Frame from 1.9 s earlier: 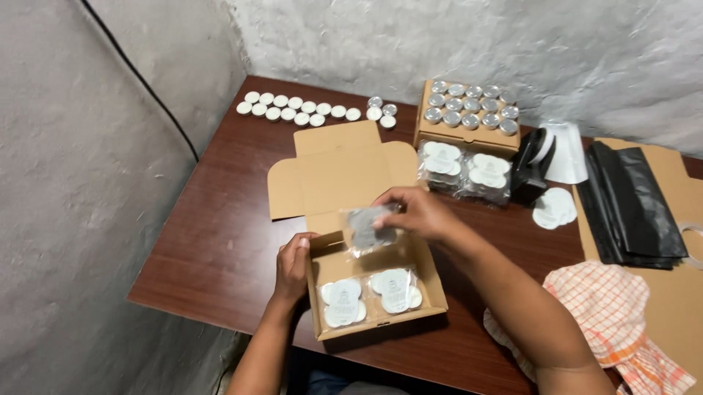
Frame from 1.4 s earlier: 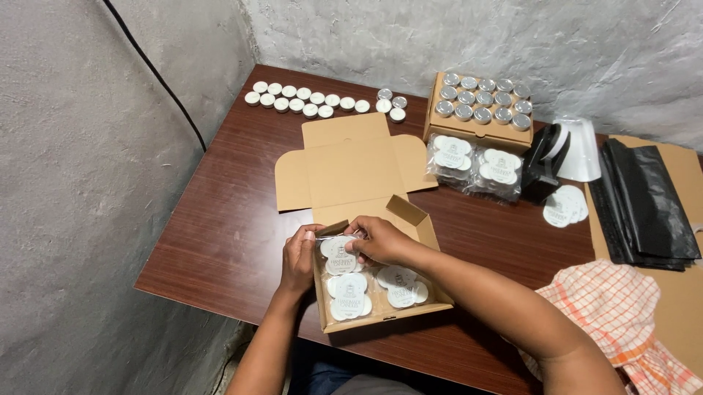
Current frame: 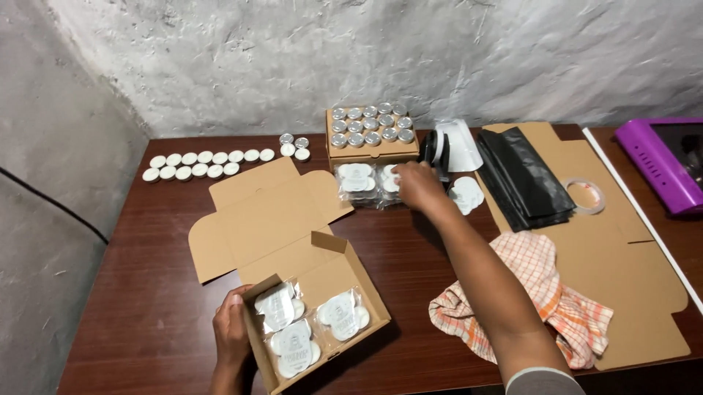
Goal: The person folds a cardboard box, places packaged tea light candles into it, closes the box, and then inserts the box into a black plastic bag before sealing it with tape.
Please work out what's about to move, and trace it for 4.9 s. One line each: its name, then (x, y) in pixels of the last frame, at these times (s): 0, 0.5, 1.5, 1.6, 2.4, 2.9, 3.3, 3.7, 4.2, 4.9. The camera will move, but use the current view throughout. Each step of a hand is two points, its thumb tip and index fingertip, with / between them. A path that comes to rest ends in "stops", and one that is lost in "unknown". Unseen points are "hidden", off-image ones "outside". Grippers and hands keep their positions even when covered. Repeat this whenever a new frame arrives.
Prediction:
clear packet of tea lights: (391, 178) (396, 178) (345, 225) (330, 245) (322, 287) stops
right hand: (405, 183)/(392, 171) (395, 189)/(399, 163) (357, 214)/(356, 211) (342, 234)/(339, 231) (332, 265)/(327, 273) (336, 246)/(332, 251) (403, 200)/(392, 181) (404, 189)/(400, 179) (402, 194)/(400, 168) (403, 196)/(403, 175)

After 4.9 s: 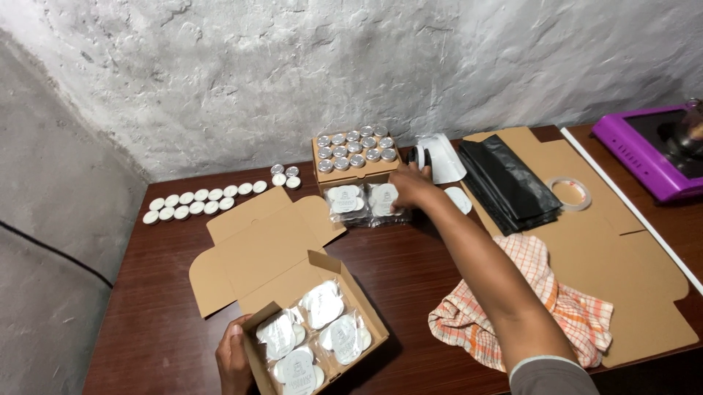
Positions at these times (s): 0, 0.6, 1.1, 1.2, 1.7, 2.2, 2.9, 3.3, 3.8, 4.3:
clear packet of tea lights: (383, 199) (346, 252) (296, 364) (293, 373) stops
clear packet of tea lights: (345, 199) (345, 199) (345, 199) (345, 199) (345, 199) (345, 199) (347, 199) (350, 201) (360, 209) (313, 276)
right hand: (393, 212)/(391, 192) (359, 248)/(355, 237) (304, 360)/(302, 342) (302, 370)/(300, 350) (300, 372)/(296, 352) (313, 314)/(308, 302) (345, 201)/(371, 194) (353, 203)/(371, 196) (362, 205)/(362, 202) (324, 275)/(320, 268)

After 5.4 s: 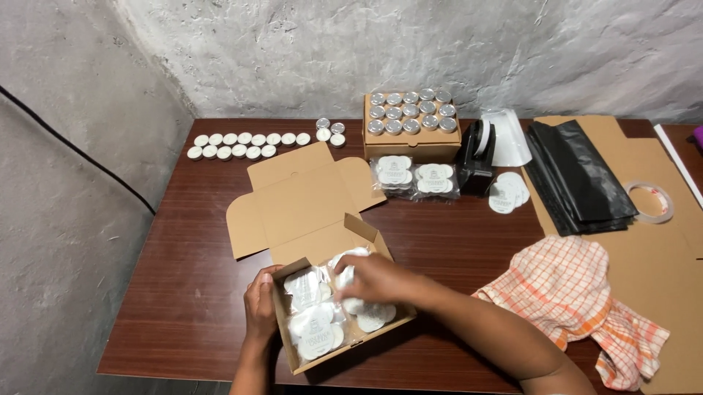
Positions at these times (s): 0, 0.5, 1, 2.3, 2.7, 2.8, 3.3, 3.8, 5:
clear packet of tea lights: (394, 170) (394, 170) (393, 170) (319, 268) (308, 282) stops
right hand: (339, 302)/(335, 278) (376, 223)/(376, 223) (389, 174)/(413, 181) (336, 262)/(333, 250) (325, 282)/(328, 274) (324, 285)/(327, 274) (322, 287)/(326, 253) (379, 223)/(376, 221) (434, 193)/(445, 178)

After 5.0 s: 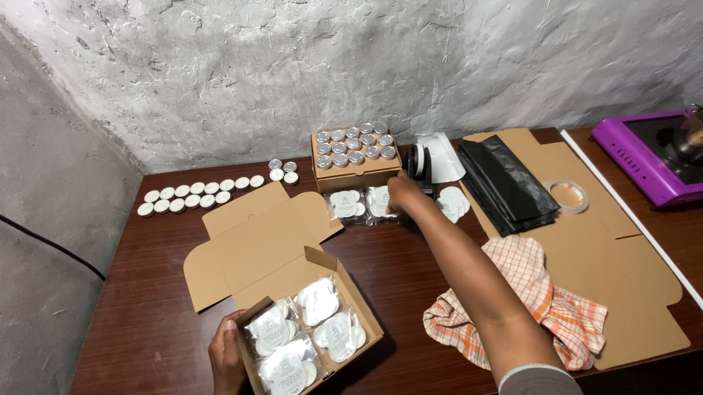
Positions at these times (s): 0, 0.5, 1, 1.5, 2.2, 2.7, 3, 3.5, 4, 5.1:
clear packet of tea lights: (382, 201) (365, 221) (325, 301) (340, 338) stops
clear packet of tea lights: (346, 204) (346, 204) (346, 204) (346, 204) (346, 204) (346, 204) (345, 204) (349, 211) (350, 224) (322, 281)
right hand: (387, 215)/(395, 200) (373, 217)/(374, 209) (333, 290)/(328, 283) (337, 326)/(338, 317) (325, 285)/(324, 280) (353, 204)/(354, 192) (353, 209)/(351, 200) (347, 221)/(354, 192) (348, 230)/(353, 211) (331, 278)/(324, 265)

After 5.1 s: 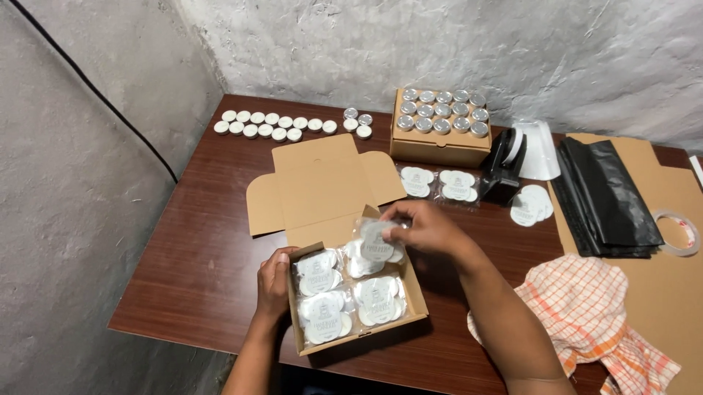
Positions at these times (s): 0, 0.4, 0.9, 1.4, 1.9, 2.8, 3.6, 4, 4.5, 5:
clear packet of tea lights: (378, 241) (375, 296) (381, 300) stops
clear packet of tea lights: (458, 185) (458, 185) (458, 185) (458, 185) (458, 185) (448, 200) (448, 202) (437, 201) (368, 251) (364, 259)
right hand: (387, 241)/(382, 226) (376, 293)/(378, 280) (379, 298)/(373, 280) (433, 205)/(428, 194) (461, 201)/(463, 168) (440, 208)/(463, 180) (453, 200)/(455, 194) (445, 203)/(445, 192) (381, 248)/(375, 236) (369, 254)/(369, 247)

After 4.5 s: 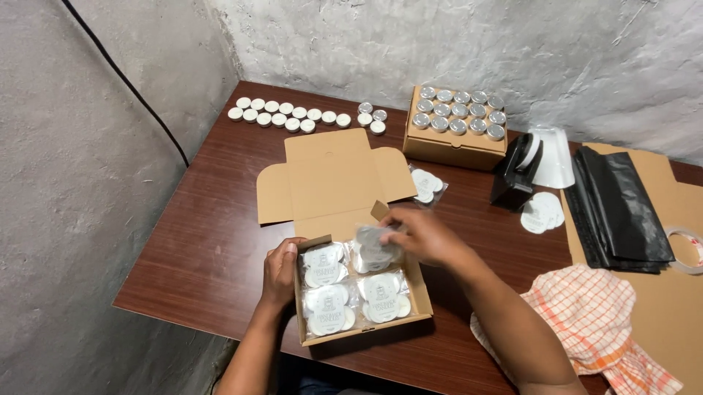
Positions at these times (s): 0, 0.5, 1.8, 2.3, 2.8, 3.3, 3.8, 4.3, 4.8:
clear packet of tea lights: (425, 185) (425, 185) (425, 186) (454, 180) (422, 197) (348, 244) (323, 264) stops
right hand: (388, 244)/(382, 232) (374, 249)/(374, 242) (425, 193)/(440, 182) (465, 186)/(476, 180) (438, 201)/(447, 189) (363, 254)/(363, 232) (334, 256)/(331, 242) (390, 208)/(393, 197) (395, 221)/(386, 227)

